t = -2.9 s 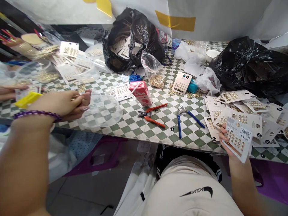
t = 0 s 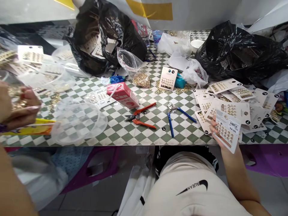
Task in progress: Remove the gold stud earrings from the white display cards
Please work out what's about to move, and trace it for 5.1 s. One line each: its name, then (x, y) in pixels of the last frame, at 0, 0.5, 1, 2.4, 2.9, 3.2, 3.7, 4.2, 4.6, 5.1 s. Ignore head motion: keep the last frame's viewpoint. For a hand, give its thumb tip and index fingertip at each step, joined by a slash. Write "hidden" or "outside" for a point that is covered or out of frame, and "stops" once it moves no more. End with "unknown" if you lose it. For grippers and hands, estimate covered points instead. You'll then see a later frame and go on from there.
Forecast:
white display card with gold earrings: (227, 131) (224, 133) (226, 130) (208, 132) (182, 94) (170, 91) (168, 91) (170, 90) (170, 91) (167, 90)
small white plastic bag with red print: (196, 73) (196, 73) (192, 41) (180, 59) (174, 60) stops
right hand: (225, 119)/(218, 119) (211, 118)/(209, 120) (216, 117)/(215, 118) (205, 116)/(204, 118) (193, 90)/(193, 87) (188, 91)/(188, 87) (181, 97)/(180, 94) (179, 98)/(178, 94) (178, 97)/(176, 95) (176, 99)/(174, 97)

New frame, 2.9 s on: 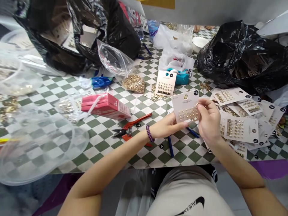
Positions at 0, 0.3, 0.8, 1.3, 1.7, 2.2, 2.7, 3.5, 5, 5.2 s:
white display card with gold earrings: (186, 107) (170, 101) (168, 100) (170, 100) (170, 101) (167, 99) (168, 101) (166, 98) (172, 102) (171, 104)
left hand: (189, 122)/(192, 113) (170, 108)/(171, 105) (171, 108)/(170, 106) (173, 113)/(173, 106) (173, 114)/(172, 106) (173, 113)/(170, 106) (174, 117)/(171, 107) (170, 109)/(169, 103) (173, 117)/(173, 112) (173, 116)/(174, 114)
right hand: (199, 103)/(199, 99) (192, 102)/(192, 97) (183, 108)/(182, 105) (181, 110)/(180, 107) (180, 109)/(179, 107) (178, 111)/(176, 109) (179, 111)/(177, 112) (182, 109)/(183, 103) (185, 111)/(184, 111) (185, 111)/(184, 111)

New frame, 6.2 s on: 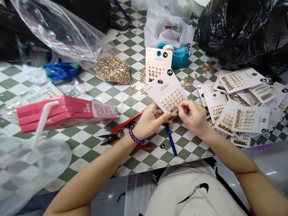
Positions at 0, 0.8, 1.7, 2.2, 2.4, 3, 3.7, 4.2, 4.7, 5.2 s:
white display card with gold earrings: (166, 92) (171, 90) (162, 91) (161, 95) (161, 93) (164, 95) (180, 107) (182, 104) (179, 111) (180, 117)
left hand: (175, 112)/(170, 103) (165, 103)/(161, 93) (161, 104)/(163, 102) (162, 109)/(160, 106) (162, 109)/(160, 107) (166, 113)/(164, 111) (172, 112)/(169, 116) (159, 102)/(163, 103) (173, 120)/(178, 119) (173, 126)/(178, 126)
right hand: (180, 107)/(179, 109) (183, 104)/(181, 98) (196, 107)/(192, 99) (198, 73)/(197, 73) (197, 74)/(198, 73) (170, 113)/(169, 113) (186, 120)/(183, 122) (200, 103)/(199, 101) (187, 104)/(185, 104) (187, 105)/(186, 105)

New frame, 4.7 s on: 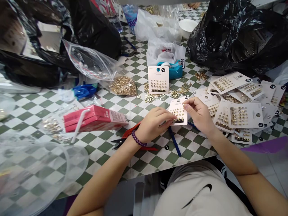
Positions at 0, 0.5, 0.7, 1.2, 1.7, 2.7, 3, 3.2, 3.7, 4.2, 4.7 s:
white display card with gold earrings: (178, 112) (179, 117) (179, 118) (167, 110) (169, 111) (169, 114) (167, 114) (167, 117) (168, 117) (167, 118) (168, 121)
left hand: (173, 121)/(178, 120) (174, 125)/(178, 125) (172, 123)/(176, 123) (166, 113)/(164, 111) (165, 114)/(166, 112) (165, 118)/(166, 122) (165, 118)/(165, 123) (164, 119)/(165, 124) (165, 119)/(165, 124) (166, 119)/(165, 125) (165, 120)/(164, 127)
right hand: (184, 105)/(182, 105) (184, 106)/(183, 106) (190, 100)/(189, 101) (182, 105)/(181, 107) (173, 116)/(170, 114) (171, 117)/(170, 116) (169, 117)/(168, 118) (168, 118)/(168, 119) (171, 119)/(171, 118) (170, 119)/(170, 118) (170, 121)/(170, 121)

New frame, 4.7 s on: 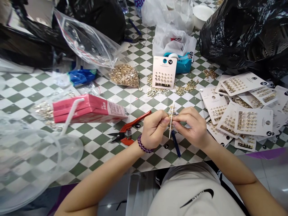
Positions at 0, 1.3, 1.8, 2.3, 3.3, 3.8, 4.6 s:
white display card with gold earrings: (171, 120) (175, 123) (175, 125) (177, 126) stops
left hand: (169, 118)/(166, 126) (172, 121)/(168, 131) (172, 122)/(169, 131) (175, 126)/(171, 131) (172, 121)/(174, 124) (177, 118)/(172, 121) (174, 120)/(175, 120)
right hand: (173, 121)/(174, 120) (179, 122)/(180, 124) (179, 124)/(181, 124) (181, 127)/(181, 128) (180, 125)/(180, 126) (181, 126)/(181, 126) (185, 127)/(186, 121)

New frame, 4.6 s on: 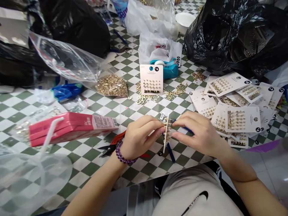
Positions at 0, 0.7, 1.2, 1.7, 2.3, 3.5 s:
white display card with gold earrings: (167, 133) (171, 136) stops
left hand: (163, 127)/(164, 128) (167, 131)/(167, 133) (168, 132)/(167, 132) (168, 133)/(168, 133) (168, 132)/(168, 133) (171, 135)/(169, 138)
right hand: (174, 134)/(175, 128) (190, 83)/(188, 83) (181, 132)/(179, 133) (177, 133)/(176, 133) (176, 132)/(174, 132) (173, 135)/(173, 135)

